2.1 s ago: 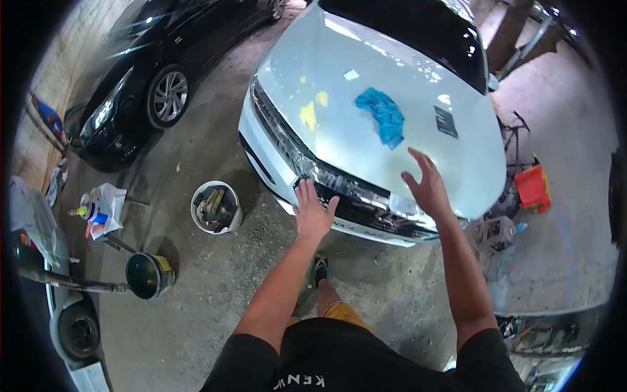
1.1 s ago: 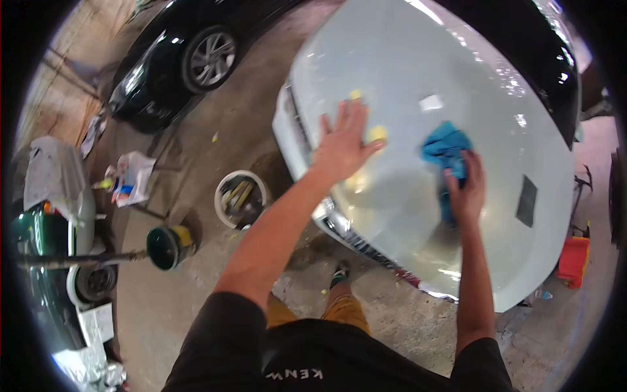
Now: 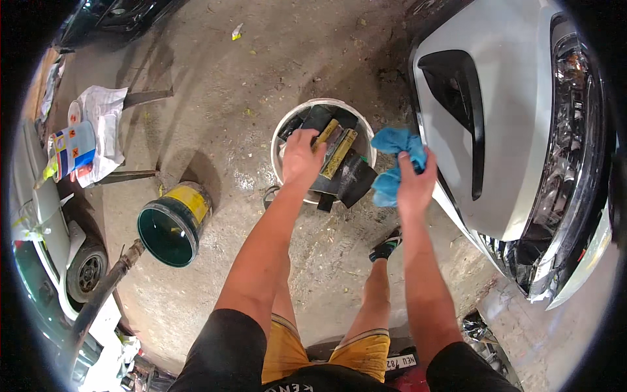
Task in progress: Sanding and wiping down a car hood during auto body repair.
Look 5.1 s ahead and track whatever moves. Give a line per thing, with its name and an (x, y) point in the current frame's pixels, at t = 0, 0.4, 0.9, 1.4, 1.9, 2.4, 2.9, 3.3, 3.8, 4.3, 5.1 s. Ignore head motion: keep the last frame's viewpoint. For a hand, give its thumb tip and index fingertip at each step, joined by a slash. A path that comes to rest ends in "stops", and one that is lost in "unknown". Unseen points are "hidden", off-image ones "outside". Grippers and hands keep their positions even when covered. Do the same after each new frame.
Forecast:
blue cloth: (397, 162) (342, 164) stops
yellow-backed sandpaper sheet: hidden hidden hidden hidden hidden hidden hidden (278, 151) (351, 188) (534, 288) (543, 246)
small dark sanding block: hidden hidden (365, 173) (354, 171) (346, 183) (342, 184) (341, 184) (349, 162) (378, 184) (557, 262) (553, 263)
left hand: (318, 143)/(313, 133) (322, 147)/(315, 147) (292, 156)/(297, 157) (292, 162)/(292, 164) (288, 164)/(290, 164) (283, 178)/(286, 176) (284, 164)/(289, 161) (282, 158)/(285, 157) (358, 191)/(353, 178) (548, 300)/(559, 257) (552, 192)/(547, 194)
right hand: (401, 153)/(416, 145) (340, 147)/(350, 135) (363, 176)/(371, 166) (350, 173)/(358, 161) (341, 185)/(349, 171) (338, 185)/(346, 172) (335, 184)/(344, 173) (349, 167)/(355, 153) (361, 191)/(361, 180) (546, 283)/(555, 239) (551, 266)/(556, 249)

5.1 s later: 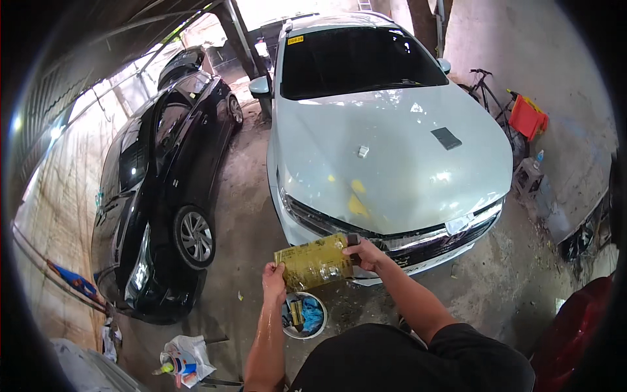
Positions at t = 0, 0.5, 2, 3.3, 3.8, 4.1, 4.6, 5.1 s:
yellow-backed sandpaper sheet: (313, 263) (308, 232) (311, 254) (437, 224) (374, 226) (362, 194) (343, 174) (353, 181)
small dark sanding block: (353, 245) (313, 246) (319, 250) hidden hidden hidden hidden hidden
small white scrap: (362, 151) (362, 151) (362, 151) hidden hidden (348, 272) hidden hidden
left hand: (283, 264)/(281, 266) (298, 236)/(296, 237) (300, 241)/(302, 252) (369, 167)/(369, 156) (347, 215)/(362, 212) (338, 259)/(346, 270) (319, 321)/(322, 332) (312, 332)/(316, 341)
right hand: (344, 251)/(343, 244) (308, 252)/(307, 241) (314, 257)/(317, 234) (437, 217)/(438, 213) (375, 232)/(373, 219) (370, 199)/(362, 189) (354, 180)/(347, 176) (363, 181)/(354, 179)

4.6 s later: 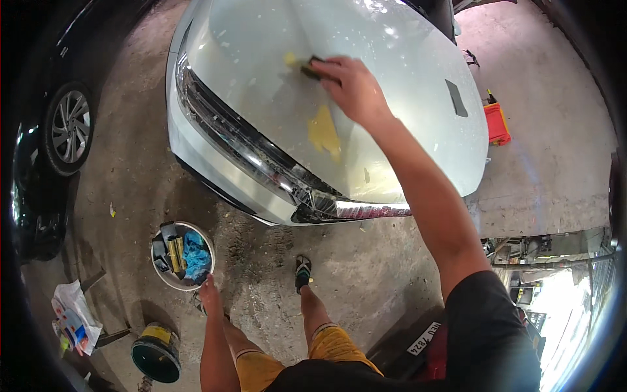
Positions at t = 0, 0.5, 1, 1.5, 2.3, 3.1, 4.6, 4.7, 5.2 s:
yellow-backed sandpaper sheet: (312, 69) (327, 87) (330, 111) (333, 112) (346, 95) (321, 106) (296, 71) (301, 70) (277, 108)
left hand: (209, 274)/(213, 287) (200, 287)/(206, 296) (191, 286)/(197, 296) (195, 293)/(197, 300) (193, 293)/(195, 298) (194, 298)/(195, 302) (181, 274)/(184, 282) (182, 269)/(185, 276) (196, 288)/(195, 294)
right hand: (329, 87)/(318, 75) (345, 97)/(329, 85) (350, 120)/(329, 108) (355, 120)/(336, 113) (357, 107)/(351, 90) (329, 116)/(319, 100) (296, 74)/(297, 60) (298, 74)/(299, 60) (292, 108)/(284, 94)

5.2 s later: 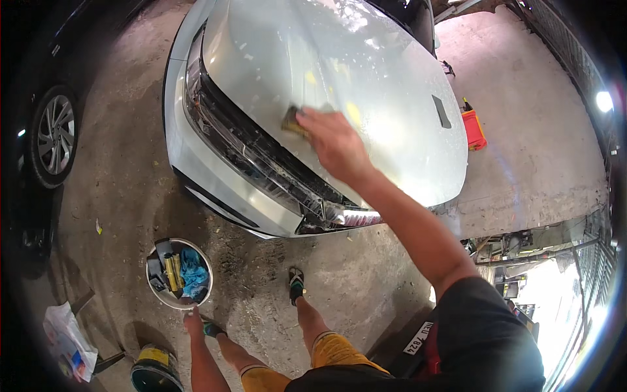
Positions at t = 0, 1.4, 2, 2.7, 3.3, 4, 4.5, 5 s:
yellow-backed sandpaper sheet: (295, 122) (308, 73) (319, 96) (353, 114) (343, 170) (361, 208) (347, 132) (358, 150)
left hand: (193, 305)/(192, 311) (181, 294)/(183, 302) (187, 300)/(191, 305) (185, 295)/(183, 300) (183, 300)/(178, 306) (177, 299)/(176, 304) (184, 298)/(176, 300) (186, 298)/(181, 295)
right hand: (311, 122)/(302, 108) (315, 89)/(311, 76) (332, 115)/(324, 95) (366, 142)/(357, 125) (361, 194)/(348, 178) (364, 211)/(355, 195) (358, 162)/(353, 141) (362, 158)/(356, 140)

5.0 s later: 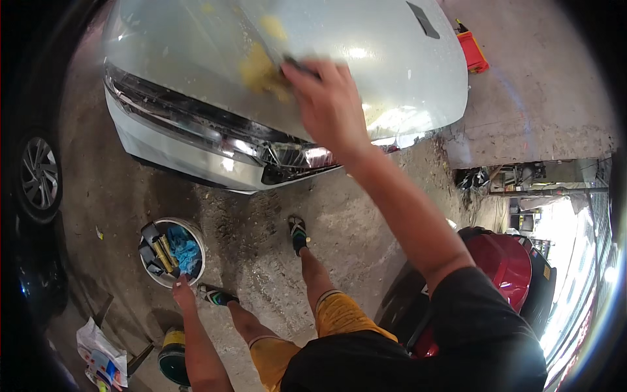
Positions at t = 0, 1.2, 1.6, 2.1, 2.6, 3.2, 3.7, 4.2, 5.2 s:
yellow-backed sandpaper sheet: (292, 70) (320, 102) (257, 15) (256, 74) (254, 18) (252, 31) (278, 110) (270, 91) (255, 54)
left hand: (182, 279)/(178, 277) (183, 269)/(185, 273) (185, 273)/(183, 277) (201, 274)/(200, 279) (174, 275)/(174, 280) (188, 287)/(189, 292) (181, 279)/(176, 280) (165, 288)/(171, 293) (176, 269)/(175, 274)
right hand: (301, 78)/(286, 57) (334, 119)/(326, 96) (286, 25)/(269, 14) (291, 89)/(271, 68) (273, 44)/(263, 26) (265, 36)/(256, 20) (305, 114)/(281, 93) (266, 36)/(259, 25) (271, 62)/(264, 43)

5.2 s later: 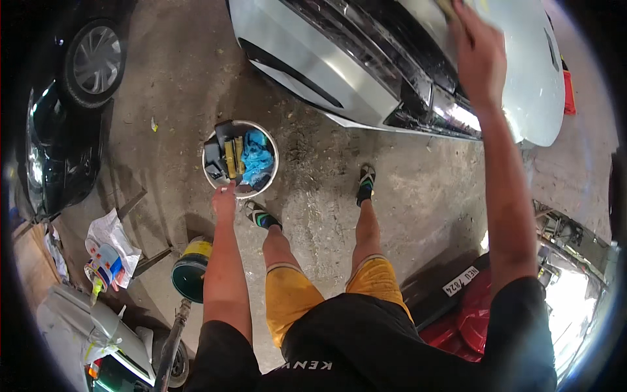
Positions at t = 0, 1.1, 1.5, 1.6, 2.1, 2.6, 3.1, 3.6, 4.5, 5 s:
yellow-backed sandpaper sheet: (447, 8) (435, 13) (446, 13) outside outside outside outside (455, 117) (490, 161) (493, 160)
left hand: (232, 180)/(228, 185) (247, 149)/(242, 145) (243, 161)/(248, 159) (254, 161)/(255, 161) (240, 168)/(242, 171) outside unknown
right hand: (460, 23)/(458, 4) (447, 36)/(447, 13) (451, 28)/(455, 6) (449, 19)/outside (447, 7)/outside (427, 20)/outside outside (462, 140)/(462, 119) (489, 174)/(497, 157) (491, 173)/(499, 156)

